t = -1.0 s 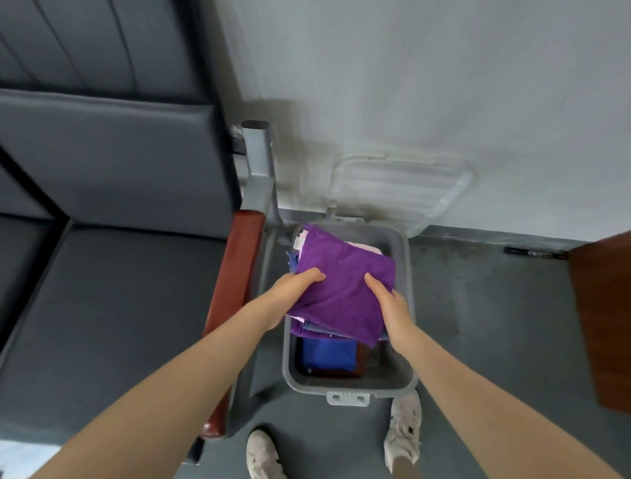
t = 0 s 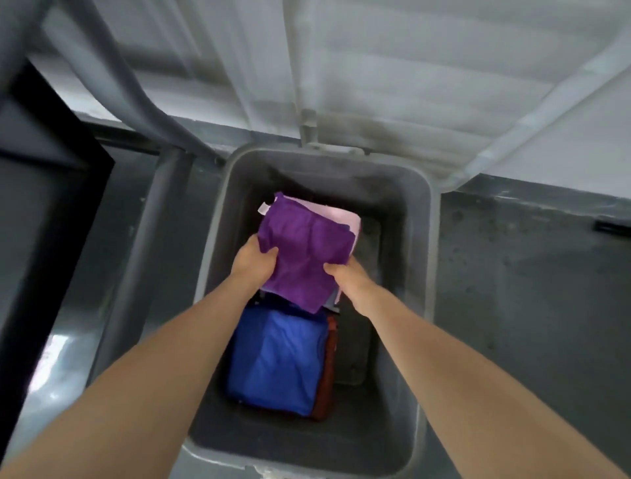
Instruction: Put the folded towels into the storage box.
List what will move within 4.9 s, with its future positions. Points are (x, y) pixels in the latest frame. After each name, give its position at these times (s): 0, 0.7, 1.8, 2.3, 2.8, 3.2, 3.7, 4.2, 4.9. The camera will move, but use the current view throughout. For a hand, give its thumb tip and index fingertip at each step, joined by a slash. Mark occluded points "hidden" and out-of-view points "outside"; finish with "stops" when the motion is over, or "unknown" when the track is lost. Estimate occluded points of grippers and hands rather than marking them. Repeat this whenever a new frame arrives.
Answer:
stack of folded towels with purple top: (306, 252) (292, 263) (292, 263) hidden hidden hidden hidden hidden hidden
white plastic storage box lid: (434, 74) (434, 74) (402, 120) (336, 243) (306, 317) (309, 298) (307, 292) (305, 293) (309, 301)
left hand: (275, 248)/(268, 242) (405, 153)/(412, 138) (432, 54)/(434, 77) (227, 330)/(265, 411) outside (313, 456)/(316, 464) (309, 454)/(302, 454) (292, 442)/(305, 471) (263, 421)/(248, 415)
right hand: (322, 264)/(329, 252) outside (559, 135)/(549, 160) (495, 222)/(484, 233) (425, 338)/(431, 325) (411, 336)/(422, 329) (407, 344)/(417, 333) (408, 347)/(413, 333) (416, 268)/(429, 256)

